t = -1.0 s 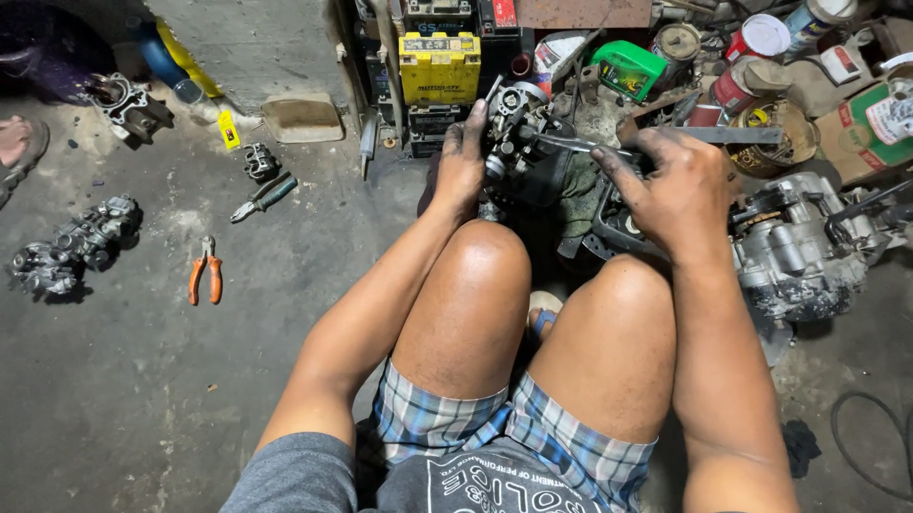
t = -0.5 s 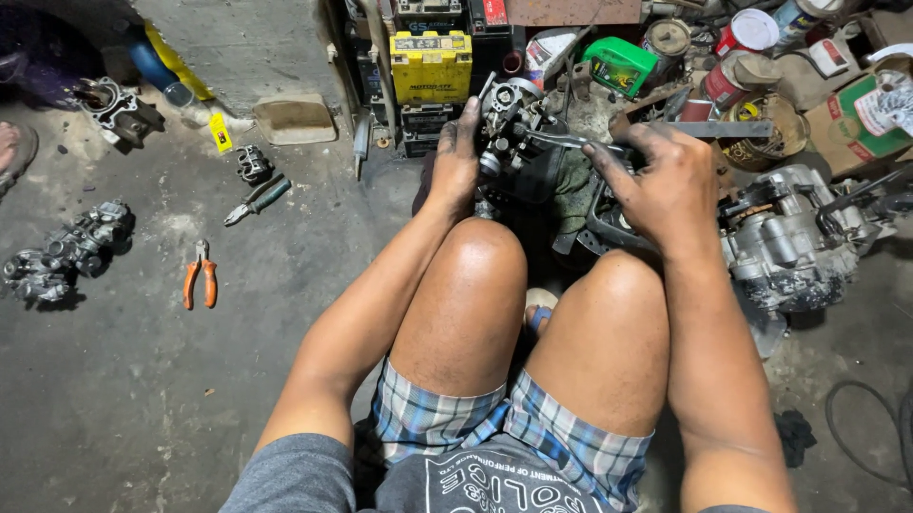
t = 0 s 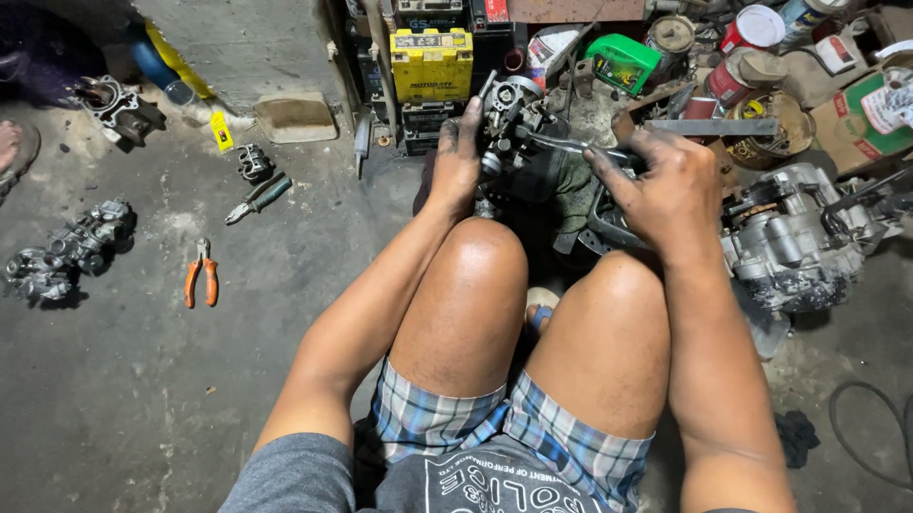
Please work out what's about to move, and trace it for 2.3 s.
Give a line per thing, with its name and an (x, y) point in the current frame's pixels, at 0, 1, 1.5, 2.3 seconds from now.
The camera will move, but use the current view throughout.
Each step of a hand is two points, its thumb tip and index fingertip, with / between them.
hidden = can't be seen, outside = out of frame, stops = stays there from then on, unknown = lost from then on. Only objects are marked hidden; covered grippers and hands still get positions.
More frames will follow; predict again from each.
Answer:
metal carburetor: (508, 120) (493, 107) (486, 103) (485, 115)
small cleaning brush: (585, 148) (573, 157) (625, 157) (636, 133)
left hand: (478, 104)/(462, 122) (471, 112)/(449, 116) (460, 110)/(437, 100) (426, 98)/(452, 101)
right hand: (597, 152)/(624, 154) (597, 157)/(616, 170) (633, 158)/(642, 155) (633, 132)/(645, 129)

